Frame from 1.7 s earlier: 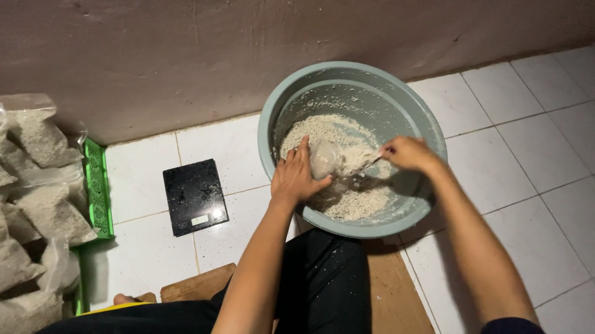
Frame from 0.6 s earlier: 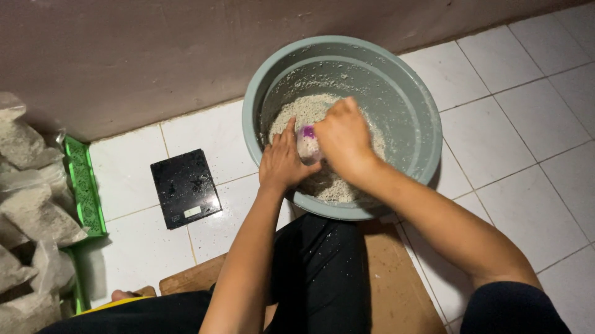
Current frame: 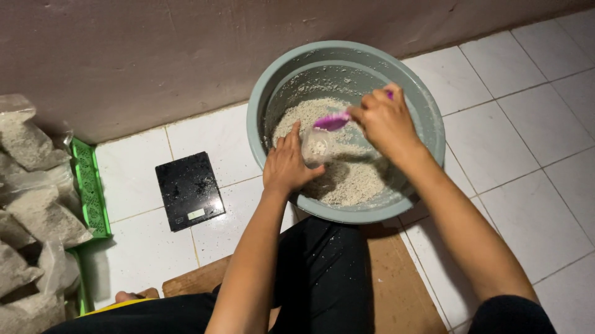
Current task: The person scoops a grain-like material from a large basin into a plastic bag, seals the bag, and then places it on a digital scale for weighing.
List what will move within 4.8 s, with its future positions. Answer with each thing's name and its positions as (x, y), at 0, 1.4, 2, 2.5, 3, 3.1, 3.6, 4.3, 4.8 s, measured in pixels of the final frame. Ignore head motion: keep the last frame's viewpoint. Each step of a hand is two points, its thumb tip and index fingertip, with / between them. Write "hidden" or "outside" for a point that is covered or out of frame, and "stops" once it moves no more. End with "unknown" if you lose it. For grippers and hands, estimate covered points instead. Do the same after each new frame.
purple plastic scoop: (344, 117) (396, 158) stops
left hand: (327, 173)/(296, 123) (311, 157)/(308, 136) (301, 139)/(303, 139) (301, 138)/(304, 137) (301, 139)/(304, 138) (302, 138)/(304, 137) (301, 139)/(302, 139) (298, 137)/(300, 135) (333, 179)/(317, 139)
right hand: (351, 119)/(354, 118) (332, 157)/(331, 151) (346, 150)/(344, 151) (353, 148)/(350, 147) (345, 150)/(345, 149) (346, 151)/(348, 150) (330, 144)/(322, 140) (340, 159)/(340, 147) (359, 127)/(360, 123)

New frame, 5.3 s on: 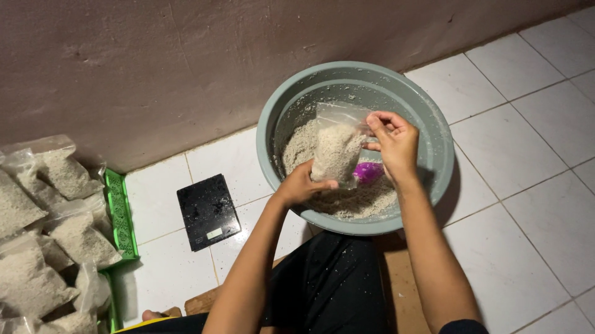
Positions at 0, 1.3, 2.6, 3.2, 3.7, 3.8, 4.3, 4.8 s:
clear zip bag of grain: (337, 148) (336, 141) (344, 153) (337, 173) (336, 174) (337, 175) (339, 178) (335, 180)
left hand: (335, 192)/(331, 168) (329, 175)/(323, 156) (338, 192)/(338, 163) (320, 154)/(320, 149) (313, 155)/(302, 143) (327, 162)/(316, 141) (332, 172)/(331, 159) (331, 172)/(333, 158)
right hand: (373, 119)/(375, 116) (366, 183)/(359, 179) (378, 129)/(375, 131) (355, 148)/(354, 146) (356, 152)/(354, 150) (355, 154)/(353, 152) (346, 163)/(349, 159) (335, 174)/(338, 169)

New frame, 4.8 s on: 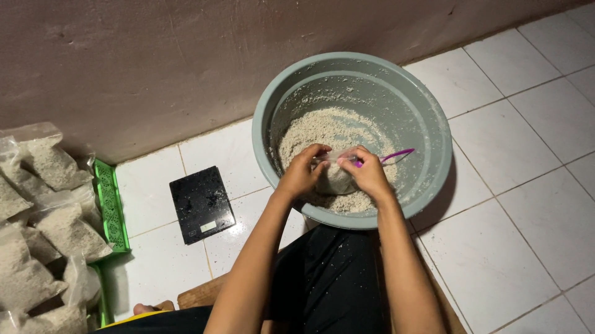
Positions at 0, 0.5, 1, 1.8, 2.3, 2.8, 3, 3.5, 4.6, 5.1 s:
left hand: (328, 166)/(331, 153) (325, 161)/(327, 147) (323, 161)/(323, 144) (321, 165)/(322, 149) (324, 165)/(322, 147) (328, 170)/(327, 150) (329, 171)/(327, 149) (327, 167)/(326, 148) (326, 165)/(322, 146) (324, 164)/(322, 145)
right hand: (333, 169)/(336, 163) (341, 164)/(341, 163) (343, 158)/(346, 161) (345, 156)/(346, 158) (337, 165)/(339, 159) (332, 170)/(333, 161) (332, 174)/(333, 164) (331, 177)/(330, 170) (337, 168)/(336, 160) (341, 167)/(343, 161)

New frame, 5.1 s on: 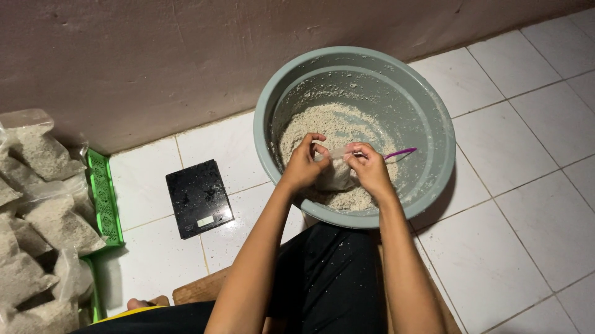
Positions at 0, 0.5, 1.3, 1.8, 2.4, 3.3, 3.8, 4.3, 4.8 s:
clear zip bag of grain: (336, 172) (336, 170) (351, 156) (359, 150) (219, 204) (157, 256) (171, 249) (167, 199) (179, 195)
left hand: (328, 161)/(326, 142) (331, 163)/(328, 142) (340, 201)/(341, 173) (347, 191)/(341, 174) (164, 228)/(163, 221) (141, 262)/(130, 268) (142, 231)/(147, 228) (137, 189)/(142, 186) (156, 187)/(153, 179)
right hand: (345, 165)/(347, 159) (349, 156)/(346, 151) (386, 139)/(386, 141) (394, 136)/(395, 134) (224, 185)/(222, 178) (153, 277)/(153, 245) (173, 244)/(188, 224) (184, 186)/(182, 182) (195, 184)/(192, 169)

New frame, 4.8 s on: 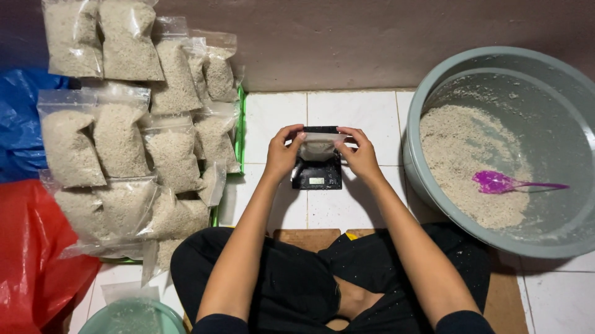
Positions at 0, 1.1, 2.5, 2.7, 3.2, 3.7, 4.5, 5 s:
clear zip bag of grain: (318, 148) (319, 146) (196, 212) (120, 147) outside outside outside outside
left hand: (304, 135)/(302, 126) (304, 147)/(298, 131) (238, 213)/(162, 209) (183, 164)/(67, 150) (94, 3)/outside (132, 10)/outside (260, 126)/(239, 130) (496, 138)/(469, 115)
right hand: (336, 143)/(337, 128) (338, 141)/(341, 126) (250, 208)/(248, 187) (267, 212)/(264, 202) (315, 207)/(312, 207) (307, 211)/(305, 211) (360, 195)/(358, 185) (586, 183)/outside

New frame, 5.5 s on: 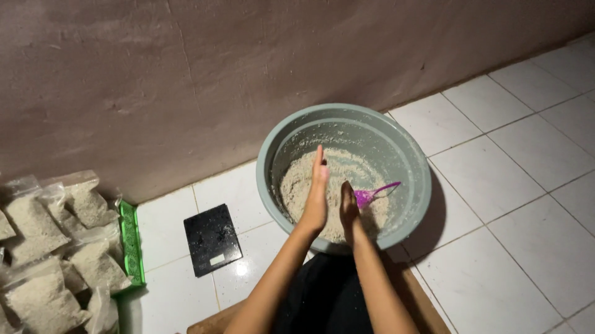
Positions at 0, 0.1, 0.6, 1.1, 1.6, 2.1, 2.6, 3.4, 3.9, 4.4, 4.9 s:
empty clear zip bag: outside outside outside outside outside outside outside (335, 194) (369, 185) (310, 165) (280, 174)
left hand: (322, 165)/(320, 145) (353, 182)/(345, 156) (283, 229)/(275, 199) outside/(149, 333) outside outside outside (297, 176)/(316, 172) (324, 176)/(347, 187) (336, 178)/(300, 156) (303, 176)/(270, 165)
right hand: (339, 191)/(344, 182) (342, 188)/(338, 182) (335, 208)/(330, 193) outside/(167, 321) outside/(185, 325) outside/(204, 329) outside (346, 217)/(382, 183) (377, 211)/(425, 187) (376, 190)/(380, 178) (371, 199)/(370, 199)

